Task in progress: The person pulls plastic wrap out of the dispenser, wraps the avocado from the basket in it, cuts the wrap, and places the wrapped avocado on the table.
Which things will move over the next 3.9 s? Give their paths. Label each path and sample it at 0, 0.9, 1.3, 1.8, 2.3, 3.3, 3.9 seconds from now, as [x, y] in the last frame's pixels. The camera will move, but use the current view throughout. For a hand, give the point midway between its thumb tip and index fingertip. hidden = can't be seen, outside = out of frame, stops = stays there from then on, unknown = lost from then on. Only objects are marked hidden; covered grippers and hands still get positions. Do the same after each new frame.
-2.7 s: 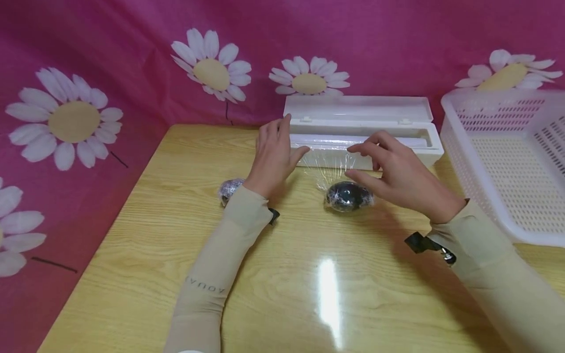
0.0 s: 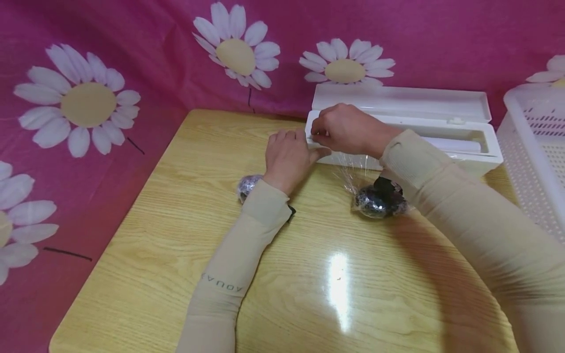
right hand: [318, 141] [331, 143] [342, 144] [355, 146] [370, 148] [388, 150] [392, 150]

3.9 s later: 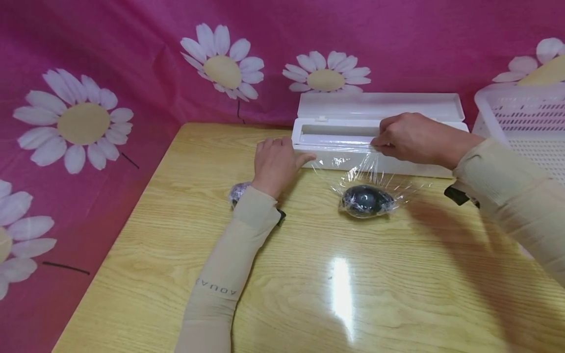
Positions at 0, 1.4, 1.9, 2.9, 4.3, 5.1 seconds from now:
left hand: [303, 158] [304, 157] [304, 157] [305, 157] [305, 151] [311, 150]
right hand: [373, 152] [411, 154] [418, 154] [453, 153] [447, 160] [380, 197]

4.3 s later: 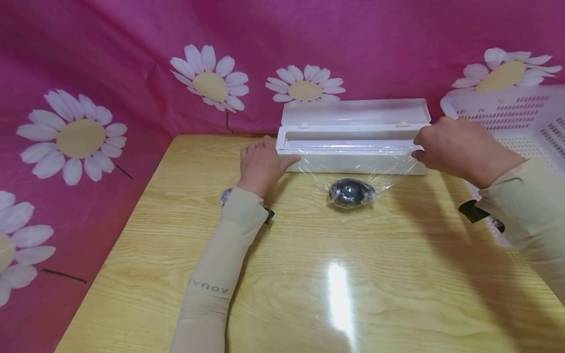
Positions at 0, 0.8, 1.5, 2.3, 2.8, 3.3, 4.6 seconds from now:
dark avocado in plastic wrap: [350, 193] [350, 193] [347, 197] [351, 200] [353, 203] [353, 202] [360, 206]
clear plastic wrap sheet: [355, 168] [355, 168] [351, 170] [355, 176] [356, 177] [353, 179] [367, 186]
left hand: [289, 156] [294, 154] [305, 154] [336, 199] [339, 200] [335, 200] [362, 206]
right hand: [415, 158] [358, 194] [352, 198] [355, 200] [357, 202] [370, 202] [383, 217]

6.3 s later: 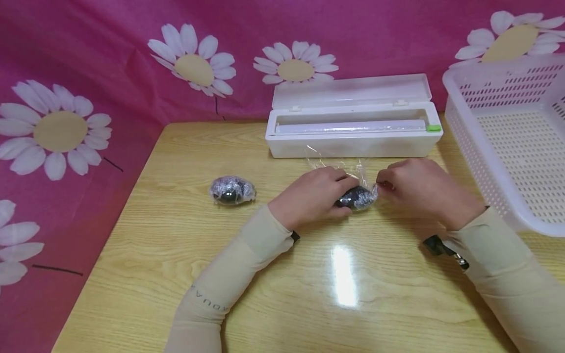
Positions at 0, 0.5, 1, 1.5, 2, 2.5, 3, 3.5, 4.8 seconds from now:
clear plastic wrap sheet: [359, 175] [359, 175] [358, 173] [358, 174] [359, 177] [363, 178] [363, 176] [364, 184] [359, 197]
left hand: [355, 197] [356, 203] [359, 205] [361, 208] [362, 209] [360, 209] [360, 205] [359, 205] [349, 199]
right hand: [382, 188] [372, 197] [367, 198] [378, 218] [363, 176] [366, 163] [366, 164] [369, 175] [366, 211]

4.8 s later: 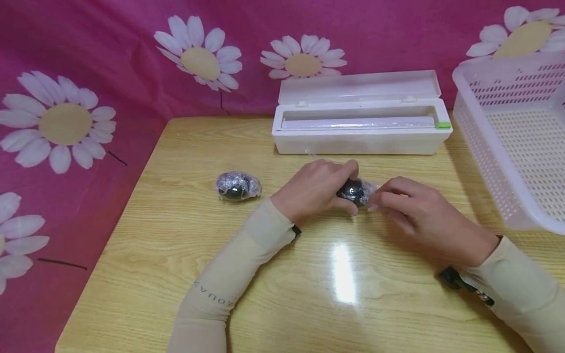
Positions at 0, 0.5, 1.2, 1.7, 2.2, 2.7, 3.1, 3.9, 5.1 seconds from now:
clear plastic wrap sheet: [367, 194] [367, 201] [366, 196] [368, 196] [365, 192] [367, 196] [368, 195] [364, 197] [336, 176]
left hand: [357, 197] [363, 196] [364, 193] [364, 194] [363, 191] [363, 191] [364, 195] [362, 192] [323, 158]
right hand: [375, 209] [369, 220] [363, 213] [375, 189] [372, 195] [375, 191] [372, 189] [364, 188] [364, 192]

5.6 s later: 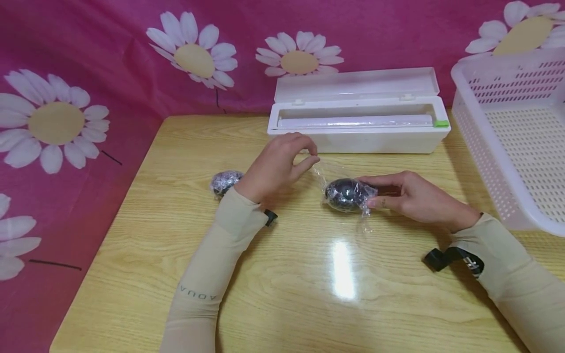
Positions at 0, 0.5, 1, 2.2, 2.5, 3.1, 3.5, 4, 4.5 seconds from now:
clear plastic wrap sheet: [331, 176] [328, 178] [328, 182] [343, 195] [345, 195] [345, 196] [344, 196] [348, 195] [349, 195]
left hand: [320, 159] [321, 157] [321, 166] [340, 211] [342, 210] [337, 198] [336, 201] [340, 203] [343, 191]

